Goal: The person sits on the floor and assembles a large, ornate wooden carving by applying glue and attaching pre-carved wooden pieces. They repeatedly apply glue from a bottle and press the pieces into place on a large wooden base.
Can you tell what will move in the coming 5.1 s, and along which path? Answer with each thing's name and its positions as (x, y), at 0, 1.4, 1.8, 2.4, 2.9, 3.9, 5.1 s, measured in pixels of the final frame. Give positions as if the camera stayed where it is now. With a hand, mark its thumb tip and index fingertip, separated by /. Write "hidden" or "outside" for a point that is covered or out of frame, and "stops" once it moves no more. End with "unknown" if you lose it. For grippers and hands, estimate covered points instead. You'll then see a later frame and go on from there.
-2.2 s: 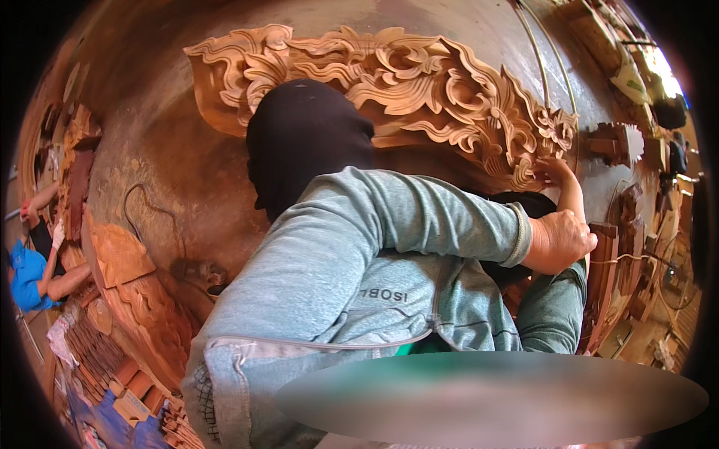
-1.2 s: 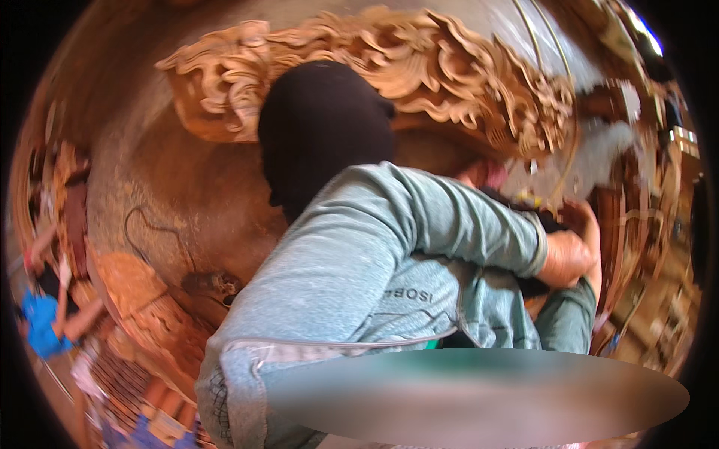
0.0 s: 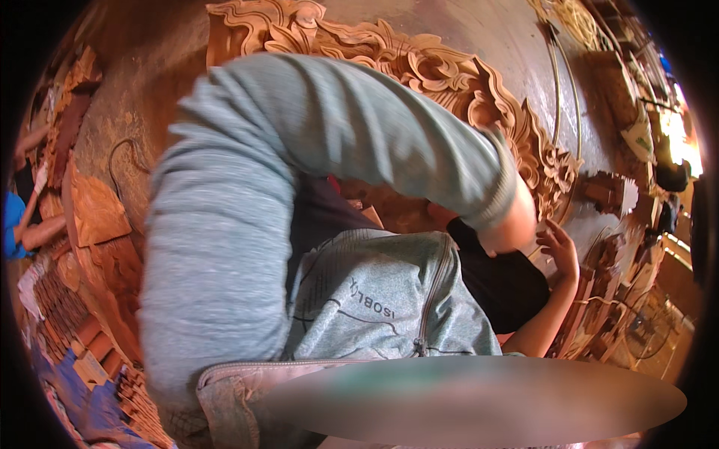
left hand: (479, 248)/(469, 231) (256, 27)/(253, 23) (257, 24)/(252, 24) (211, 111)/(211, 106) (243, 146)/(245, 143) (402, 120)/(405, 118) (326, 80)/(320, 92)
right hand: (547, 232)/(546, 220) (537, 207)/(536, 204) (533, 207)/(531, 202) (531, 195)/(526, 185) (531, 212)/(524, 198) (544, 196)/(548, 176) (483, 275)/(480, 270)

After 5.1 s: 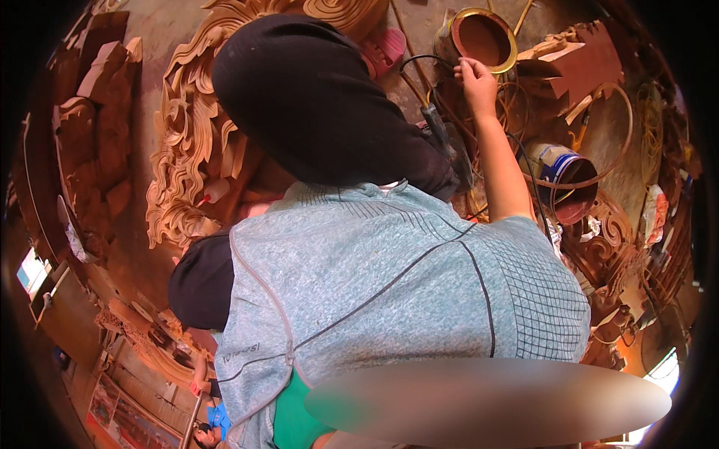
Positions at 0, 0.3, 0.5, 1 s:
left hand: (183, 200)/(197, 196) (177, 218)/(192, 214) (178, 228)/(194, 222) (194, 250)/(209, 243)
right hand: (462, 62)/(457, 61) (457, 97)/(463, 95) (445, 88)/(457, 82) (478, 73)/(482, 64)

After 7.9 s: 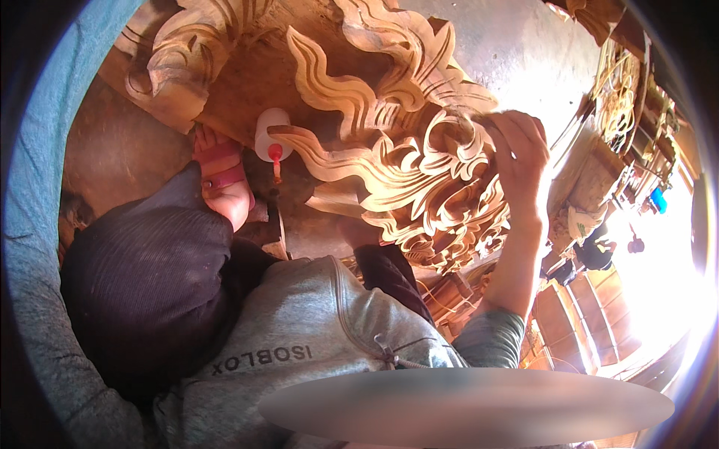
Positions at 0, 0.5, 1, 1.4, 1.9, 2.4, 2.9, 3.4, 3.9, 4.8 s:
dark brown folded sandpaper: (485, 120) (483, 157) (457, 182) (455, 166) (464, 165) (469, 162) (443, 157) (413, 141) (375, 144) (358, 138)
right hand: (493, 128)/(491, 115) (488, 154)/(487, 145) (468, 179)/(470, 171) (457, 174)/(463, 162) (463, 168)/(476, 154) (464, 161)/(478, 150) (438, 163)/(449, 151) (400, 146)/(418, 122) (355, 145)/(374, 114) (352, 145)/(365, 116)

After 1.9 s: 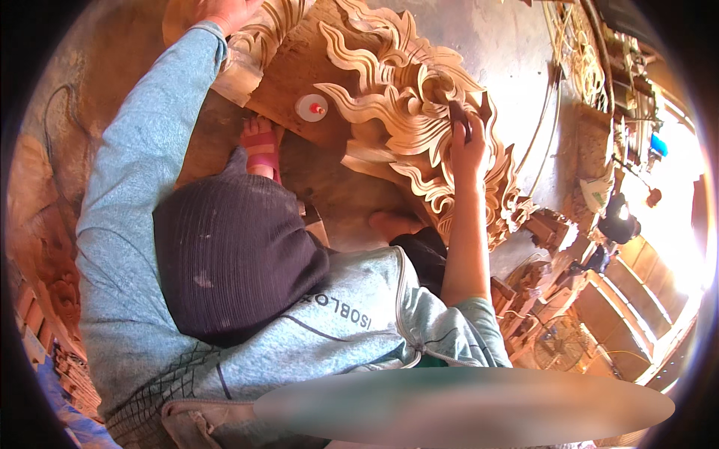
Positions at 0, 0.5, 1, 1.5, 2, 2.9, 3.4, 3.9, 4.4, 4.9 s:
dark brown folded sandpaper: (458, 119) (461, 115) (439, 113) (410, 94) (382, 84) (371, 88) (352, 83) (340, 64) (346, 74) (353, 74)
right hand: (458, 120)/(465, 109) (457, 114)/(464, 104) (436, 118)/(443, 109) (402, 97)/(409, 81) (369, 86)/(377, 68) (367, 91)/(372, 75) (349, 91)/(349, 66) (345, 72)/(341, 59) (352, 75)/(348, 64) (352, 75)/(352, 62)

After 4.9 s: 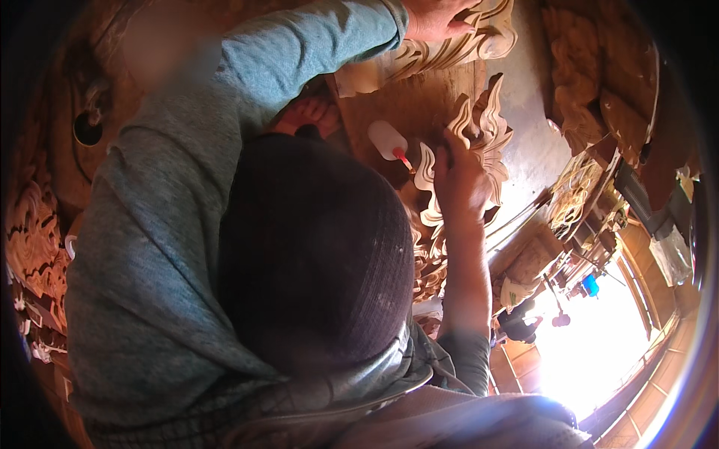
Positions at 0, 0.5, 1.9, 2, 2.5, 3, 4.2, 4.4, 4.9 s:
dark brown folded sandpaper: (442, 143) (474, 130) (477, 98) (466, 119) (471, 117) (473, 103) (475, 103) (476, 94) (476, 96)
right hand: (442, 145)/(447, 132) (469, 140)/(482, 123) (475, 110)/(479, 98) (469, 125)/(471, 113) (470, 125)/(475, 112) (474, 113)/(478, 101) (480, 114)/(482, 99) (479, 102)/(483, 92) (475, 109)/(477, 97)

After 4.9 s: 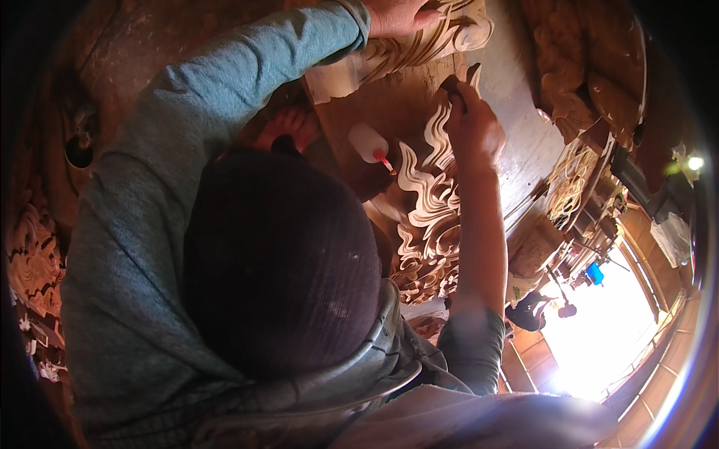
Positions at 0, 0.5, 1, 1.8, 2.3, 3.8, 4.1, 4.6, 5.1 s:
white glue bottle with red nozzle: (368, 143) (368, 143) (368, 143) (368, 143) (368, 143) (368, 143) (368, 143) (366, 149) (310, 143)
dark brown folded sandpaper: (453, 89) (453, 87) (454, 99) (461, 142) (461, 141) (461, 157) (428, 102) (415, 152) (423, 169)
left hand: (437, 13)/outside (436, 12)/outside (433, 10)/outside (432, 8)/outside (432, 8)/outside (432, 14)/outside (399, 115)/(404, 92) (347, 160)/(378, 134) (302, 154)/(314, 128)
right hand: (453, 102)/(454, 89) (457, 102)/(458, 90) (451, 119)/(449, 102) (462, 151)/(466, 140) (461, 152)/(466, 138) (466, 168)/(472, 159) (432, 124)/(438, 109) (417, 162)/(420, 148) (423, 180)/(427, 165)

